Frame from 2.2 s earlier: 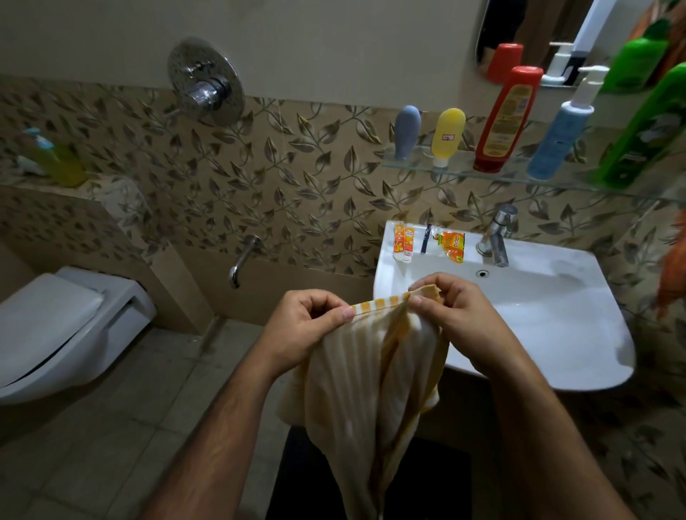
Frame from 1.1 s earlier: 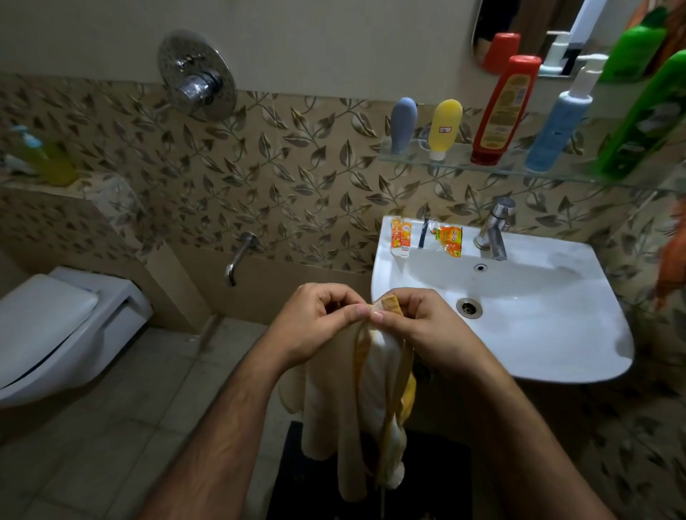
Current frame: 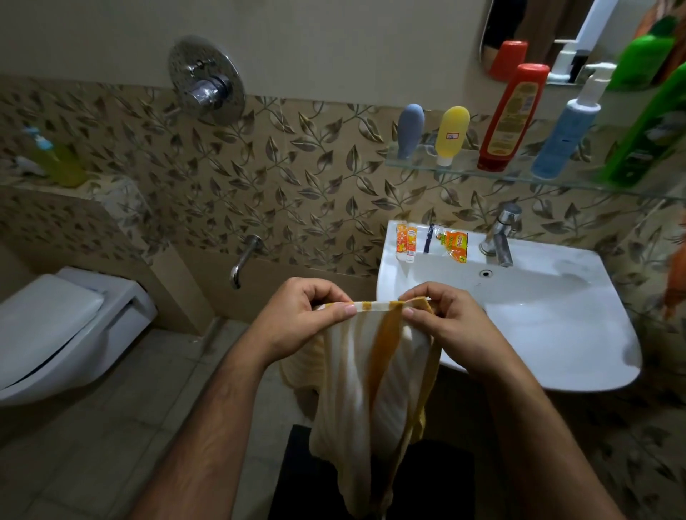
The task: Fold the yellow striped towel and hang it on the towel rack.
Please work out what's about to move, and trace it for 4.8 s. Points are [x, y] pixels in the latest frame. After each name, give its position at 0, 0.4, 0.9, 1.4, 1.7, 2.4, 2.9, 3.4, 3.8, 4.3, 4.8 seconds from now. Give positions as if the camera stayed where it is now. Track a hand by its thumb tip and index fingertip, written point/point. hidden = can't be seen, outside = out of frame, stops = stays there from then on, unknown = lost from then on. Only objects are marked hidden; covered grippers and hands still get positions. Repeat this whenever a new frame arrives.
yellow striped towel: [369, 391] [364, 398] [360, 395] [356, 383] [353, 399] [361, 383] [358, 390] [355, 379] [346, 359] [339, 340] [330, 327]
left hand: [354, 308]/[354, 312] [372, 321]/[370, 323] [369, 313]/[370, 311] [345, 303]/[345, 305] [363, 312]/[362, 310] [350, 285]/[349, 281] [367, 292]/[372, 286] [347, 278]/[358, 267] [344, 230]/[358, 230] [312, 212]/[328, 212] [292, 177]/[301, 171]
right hand: [400, 307]/[394, 302] [384, 313]/[386, 322] [373, 320]/[362, 294] [392, 304]/[384, 299] [364, 316]/[360, 318] [386, 295]/[390, 301] [375, 290]/[363, 290] [370, 301]/[351, 284] [343, 293]/[340, 296] [353, 293]/[352, 255] [339, 292]/[345, 274]

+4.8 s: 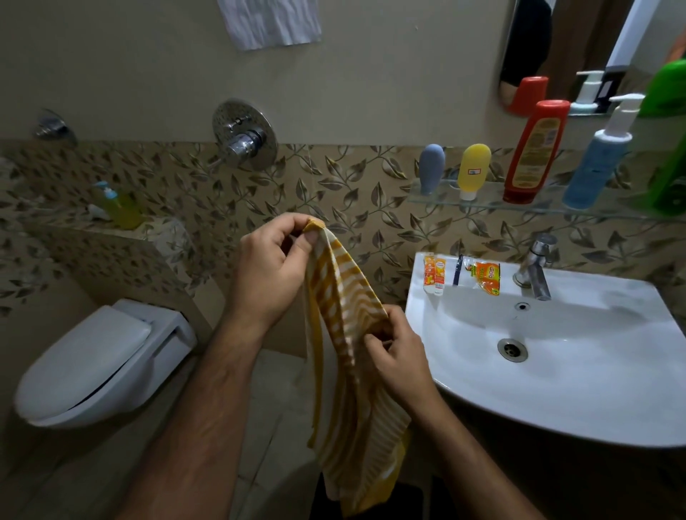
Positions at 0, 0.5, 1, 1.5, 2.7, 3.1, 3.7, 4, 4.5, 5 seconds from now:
yellow striped towel: [349, 370] [339, 362] [346, 376] [365, 386] [376, 406] [355, 393] [350, 377] [357, 379] [351, 377] [381, 391]
left hand: [311, 228]/[320, 221] [310, 219]/[320, 211] [278, 238]/[286, 232] [274, 250]/[284, 245] [354, 326]/[376, 297] [349, 288]/[360, 287] [321, 265]/[329, 262] [324, 263]/[332, 261] [330, 261]/[337, 259] [303, 314]/[309, 314]
right hand: [360, 333]/[366, 315] [336, 338]/[359, 302] [368, 331]/[367, 334] [396, 343]/[397, 354] [358, 309]/[368, 321] [399, 354]/[387, 345] [391, 338]/[387, 337] [391, 335]/[404, 316] [398, 341]/[396, 337] [422, 313]/[417, 327]

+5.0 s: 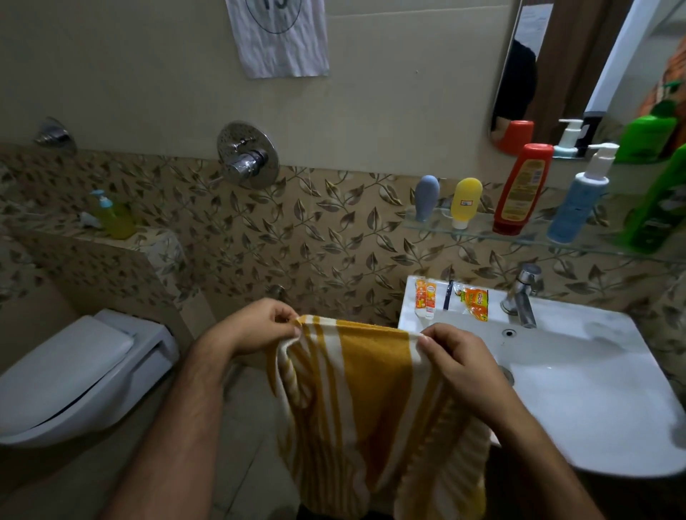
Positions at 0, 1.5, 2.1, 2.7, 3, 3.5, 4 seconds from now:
yellow striped towel: [375, 413] [346, 397] [349, 398] [330, 396] [335, 405] [347, 393] [365, 392]
left hand: [300, 332]/[306, 333] [337, 315]/[343, 315] [314, 292]/[319, 289] [330, 277]/[327, 284] [340, 276]/[335, 282] [337, 269]/[334, 273] [315, 298]/[317, 287]
right hand: [417, 336]/[412, 350] [410, 355]/[405, 352] [404, 355]/[399, 360] [345, 339]/[365, 306] [337, 328]/[356, 320] [364, 350]/[373, 325] [403, 311]/[391, 323]

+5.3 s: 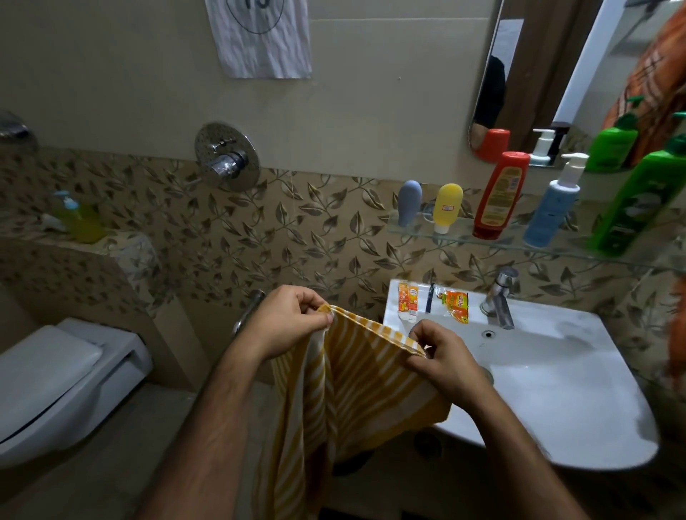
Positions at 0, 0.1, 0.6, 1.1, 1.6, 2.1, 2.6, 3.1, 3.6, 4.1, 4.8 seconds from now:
yellow striped towel: [343, 397] [342, 395] [352, 405] [355, 417] [359, 409] [365, 419] [378, 436] [386, 434] [356, 427] [349, 446] [356, 454]
left hand: [331, 316]/[331, 317] [324, 314]/[327, 312] [307, 322]/[310, 324] [322, 328]/[324, 329] [319, 321]/[318, 327] [322, 330]/[323, 334] [370, 364]/[367, 314] [368, 350]/[368, 348] [347, 343]/[337, 323] [333, 342]/[330, 341] [358, 352]/[370, 350]
right hand: [399, 357]/[408, 350] [388, 359]/[396, 337] [388, 349]/[392, 320] [399, 364]/[407, 346] [398, 365]/[394, 354] [409, 350]/[412, 342] [386, 340]/[384, 346] [411, 357]/[427, 363] [414, 346]/[407, 344] [378, 376]/[378, 378] [358, 359]/[367, 355]

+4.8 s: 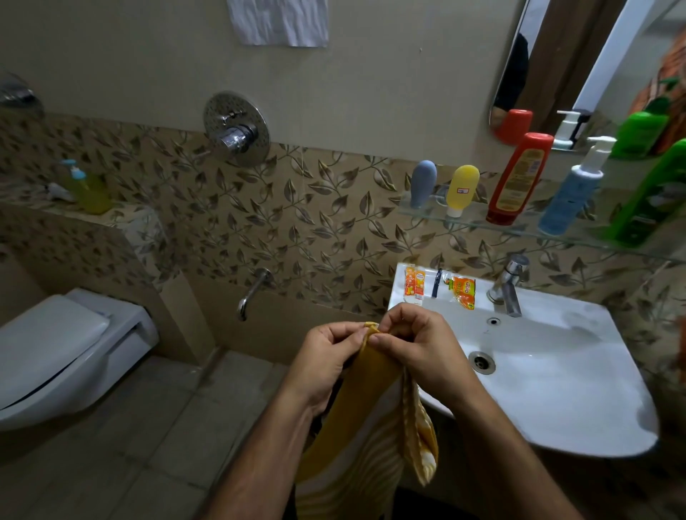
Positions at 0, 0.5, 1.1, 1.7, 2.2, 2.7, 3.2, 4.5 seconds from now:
yellow striped towel: [362, 429] [370, 424] [347, 413] [361, 368] [380, 360] [386, 391] [353, 416] [319, 381]
left hand: [368, 331]/[380, 329] [366, 330]/[381, 321] [345, 297]/[357, 305] [321, 241]/[336, 250] [341, 230]/[364, 237] [318, 267]/[340, 275] [209, 324]/[221, 323] [138, 204]/[155, 209]
right hand: [367, 336]/[377, 334] [370, 331]/[378, 331] [363, 336]/[376, 320] [408, 366]/[403, 346] [405, 369]/[404, 380] [409, 379]/[409, 381] [450, 337]/[450, 340] [443, 210]/[447, 219]

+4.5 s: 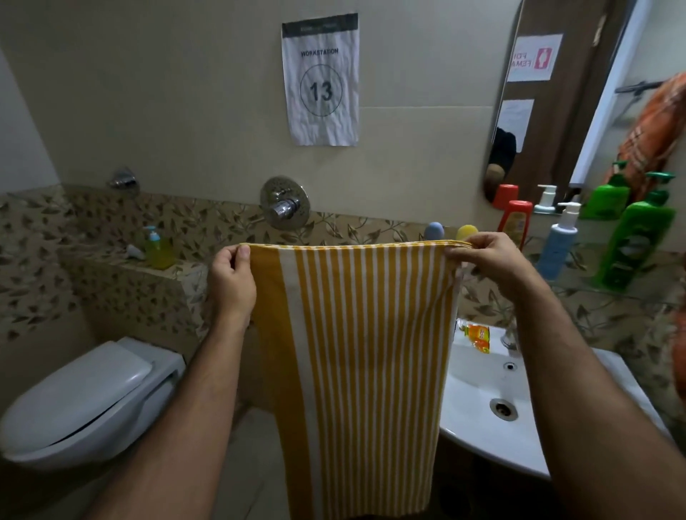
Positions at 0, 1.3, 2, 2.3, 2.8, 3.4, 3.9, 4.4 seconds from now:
yellow striped towel: [356, 375] [381, 342] [424, 327] [411, 338] [380, 309] [370, 350] [386, 323] [415, 347]
left hand: [240, 244]/[248, 249] [267, 208]/[279, 215] [351, 311]/[357, 310] [340, 251]/[354, 261] [326, 218]/[336, 230] [303, 240]/[321, 252] [279, 277]/[294, 283] [342, 274]/[344, 261]
right hand: [443, 249]/[446, 256] [449, 211]/[443, 217] [446, 205]/[445, 212] [472, 217]/[473, 219] [479, 276]/[451, 286] [432, 296]/[415, 297] [408, 224]/[400, 224] [390, 258]/[387, 259]

